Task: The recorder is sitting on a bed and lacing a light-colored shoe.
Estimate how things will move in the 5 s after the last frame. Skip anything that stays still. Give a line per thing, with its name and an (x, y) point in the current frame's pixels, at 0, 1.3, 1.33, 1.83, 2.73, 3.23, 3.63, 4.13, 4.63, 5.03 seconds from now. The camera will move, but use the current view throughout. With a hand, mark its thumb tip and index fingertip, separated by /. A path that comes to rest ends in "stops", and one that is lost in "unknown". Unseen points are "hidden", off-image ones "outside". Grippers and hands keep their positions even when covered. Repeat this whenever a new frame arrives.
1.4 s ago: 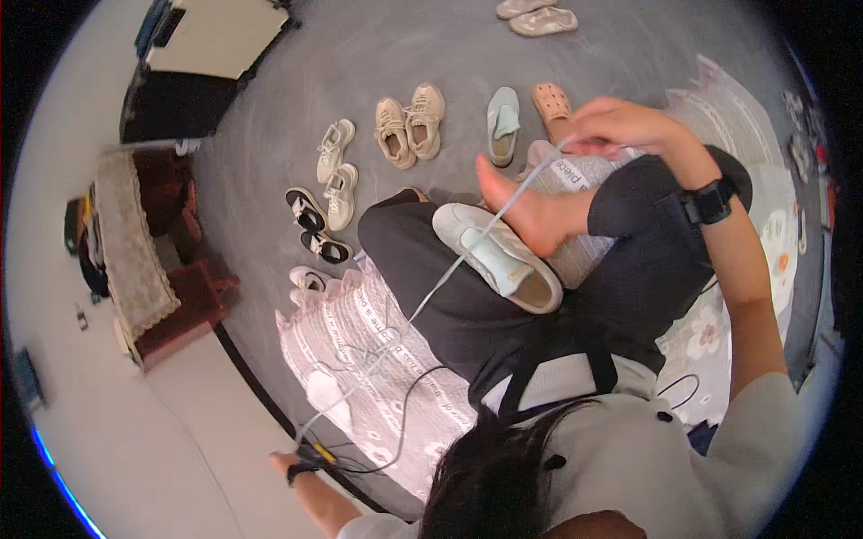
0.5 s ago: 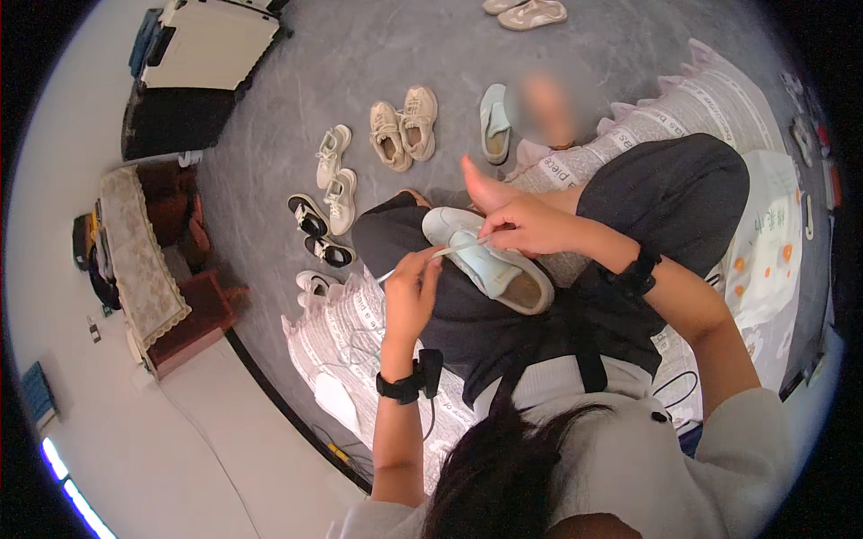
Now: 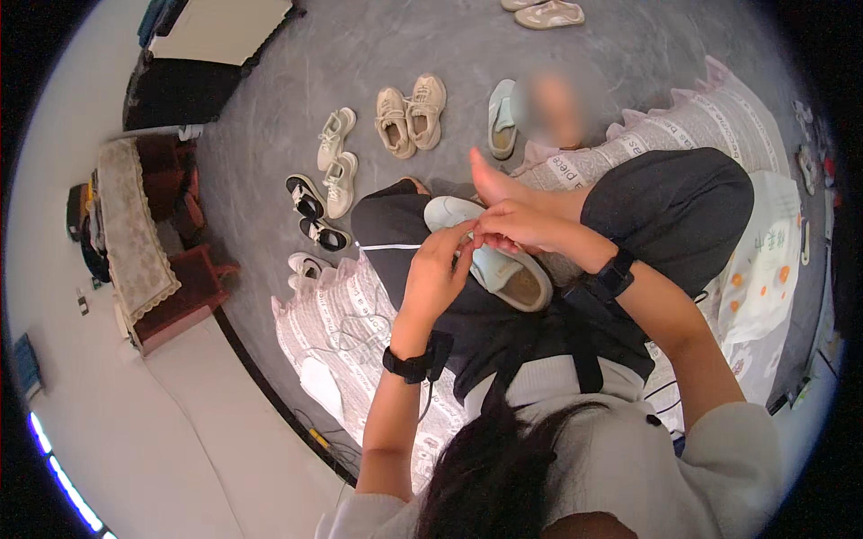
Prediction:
pale mint sneaker: (495, 267) (495, 267) (495, 267) (495, 267) (481, 253) stops
pale blue shoelace: (405, 247) (453, 253) (458, 248) (492, 246) (376, 239) (381, 226) stops
left hand: (470, 248)/(471, 226) (415, 292)/(401, 267) (443, 271)/(425, 239) (478, 258)/(480, 243) (451, 212)/(450, 208) (450, 210)/(454, 208) (455, 208)/(458, 208) (458, 209)/(461, 207) (457, 226)/(462, 204) (459, 225)/(463, 206)
right hand: (477, 230)/(481, 248) (509, 182)/(510, 201) (509, 187)/(510, 208) (511, 239)/(514, 258) (505, 254)/(507, 232) (503, 254)/(503, 232) (503, 253)/(504, 234) (502, 248)/(502, 235) stops

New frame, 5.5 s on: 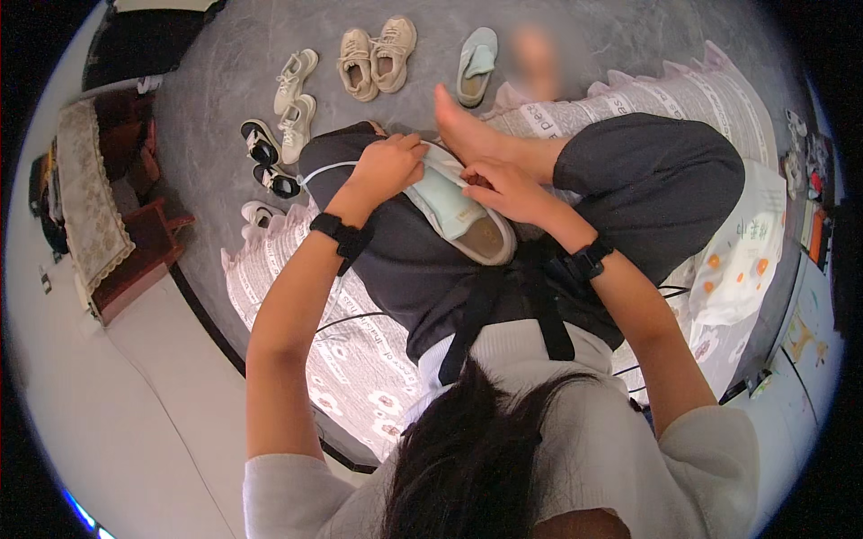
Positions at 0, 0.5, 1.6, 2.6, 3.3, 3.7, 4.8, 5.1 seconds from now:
pale blue shoelace: (334, 164) (336, 164) (339, 163) (341, 160) (341, 156) (332, 158) (350, 157) (363, 179)
left hand: (420, 169)/(424, 150) (425, 168)/(418, 152) (424, 167)/(422, 148) (415, 180)/(425, 169) (424, 172)/(428, 167) (420, 174)/(429, 166) (442, 192)/(452, 184) (507, 278)/(517, 268)

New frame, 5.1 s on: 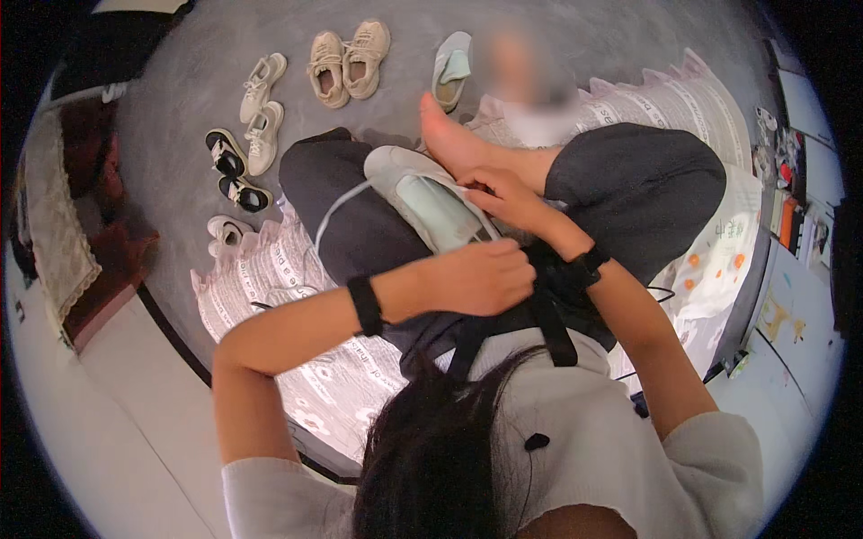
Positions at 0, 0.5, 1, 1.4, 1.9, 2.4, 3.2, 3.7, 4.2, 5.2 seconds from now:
pale blue shoelace: (348, 197) (354, 210) (507, 244) (517, 258) (536, 271) (550, 290) (384, 242) (404, 235) (383, 245) (541, 291)
left hand: (503, 293)/(513, 282) (623, 350)/(622, 340) (401, 176)/(398, 158) (401, 198)/(402, 191) (387, 172)/(383, 169) (325, 210)/(319, 204) (360, 303)/(359, 288) (379, 300)/(377, 288) (364, 299)/(356, 291) (396, 172)/(391, 168)
right hand: (468, 197)/(464, 187) (486, 232)/(498, 227) (496, 251)/(508, 249) (541, 277)/(549, 272) (578, 314)/(586, 308) (644, 375)/(644, 376) (430, 149)/(429, 173) (425, 105)/(406, 159) (473, 223)/(482, 216) (623, 371)/(623, 369)

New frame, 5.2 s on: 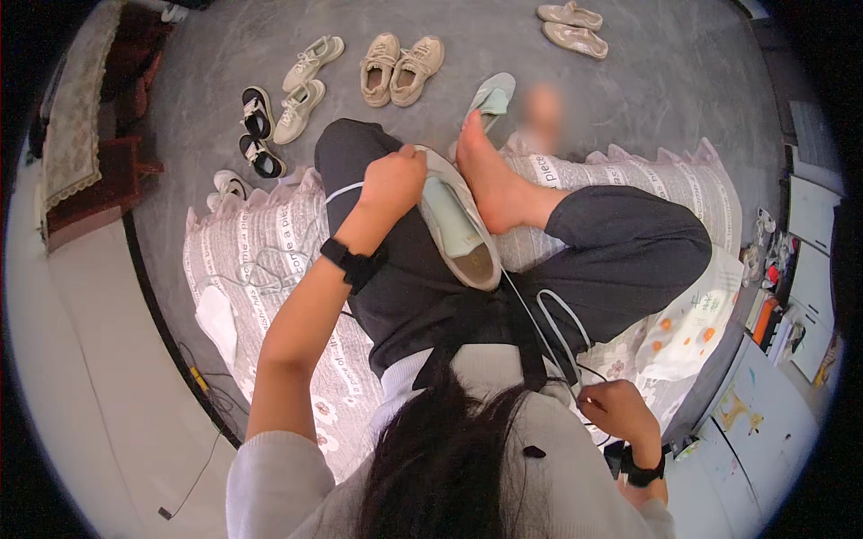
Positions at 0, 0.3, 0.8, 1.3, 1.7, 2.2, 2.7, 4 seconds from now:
pale blue shoelace: (527, 310) (508, 264) (350, 222) (360, 212) (352, 162) (373, 211) (379, 204) (356, 129)
left hand: (424, 172)/(421, 168) (359, 216)/(348, 215) (193, 341)/(189, 340) (178, 338)/(177, 332) (174, 326)/(172, 322) (198, 381)/(195, 378) (233, 381)/(235, 386) (279, 176)/(286, 167)
right hand: (586, 404)/(586, 403) (555, 298)/(559, 286) (419, 204)/(417, 182) (431, 184)/(437, 174) (415, 132)/(423, 130) (417, 145)/(414, 139) (439, 190)/(429, 183) (445, 212)/(435, 201)

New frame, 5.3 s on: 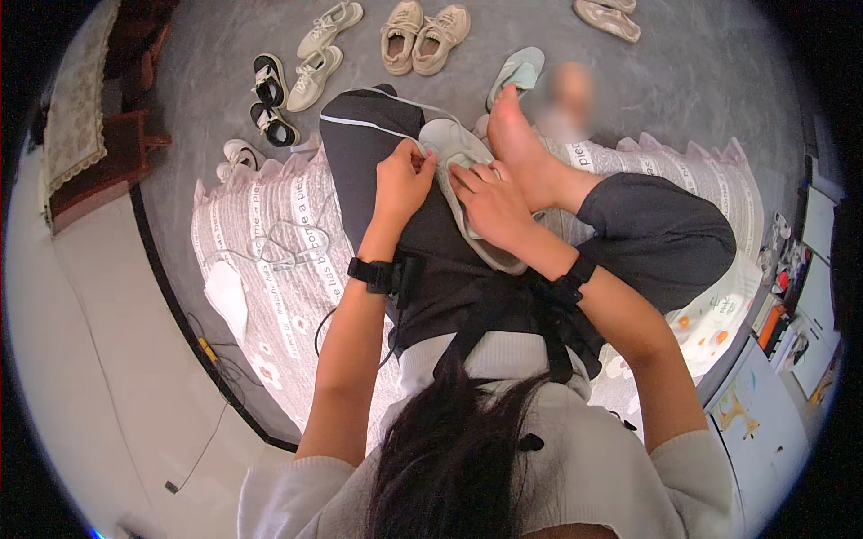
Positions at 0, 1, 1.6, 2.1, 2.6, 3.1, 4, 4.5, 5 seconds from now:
pale mint sneaker: (464, 197) (460, 198) (466, 196) (466, 189) (467, 177) (460, 163) (466, 180) (473, 194) (473, 194)
pale blue shoelace: (371, 125) (378, 123) (421, 140) (423, 140) (438, 166) (441, 171) (437, 141) (404, 84) (422, 177)
left hand: (436, 157)/(422, 159) (441, 164)/(427, 165) (451, 179)/(432, 176) (448, 179)/(428, 171) (437, 176)/(427, 171) (445, 177)/(431, 172) (439, 140)/(439, 136) (375, 67)/(378, 55) (371, 179)/(370, 165)
right hand: (468, 199)/(456, 178) (468, 200)/(456, 177) (467, 200)/(463, 185) (471, 224)/(467, 208) (449, 209)/(451, 210) (453, 169)/(445, 173) (461, 186)/(460, 189) (492, 222)/(490, 215) (571, 293)/(563, 280)

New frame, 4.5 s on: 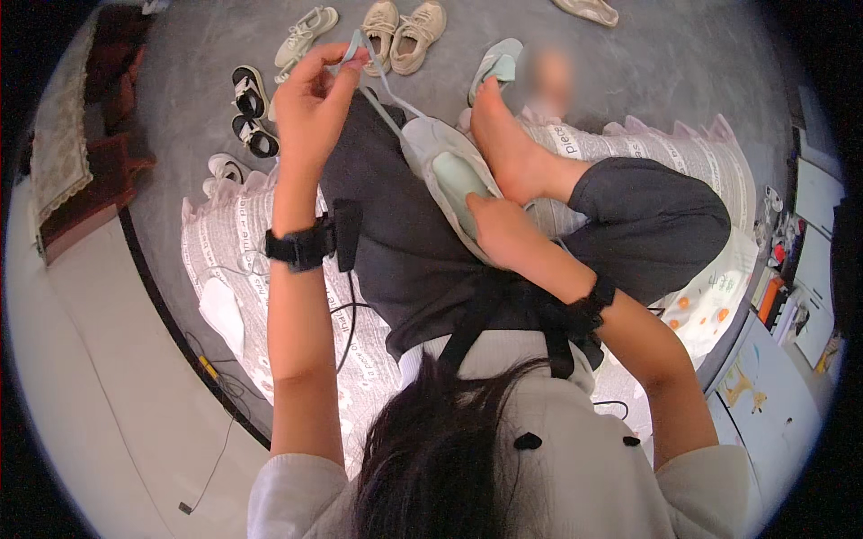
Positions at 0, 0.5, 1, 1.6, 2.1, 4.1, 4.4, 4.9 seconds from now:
pale blue shoelace: (380, 84) (406, 178) (548, 272) (548, 274) (415, 139) (472, 203) (453, 139) (439, 153)
left hand: (349, 69)/(351, 56) (354, 183)/(352, 169) (396, 129)/(387, 126) (421, 154)/(414, 141) (410, 148)/(403, 140) (448, 150)/(442, 142) (446, 148)/(443, 139) (423, 175)/(422, 163)
right hand: (481, 218)/(479, 211) (567, 283)/(558, 270) (639, 367)/(636, 363) (616, 352)/(611, 344) (456, 192)/(458, 184) (487, 142)/(484, 136) (462, 144)/(458, 136) (464, 147)/(458, 141)

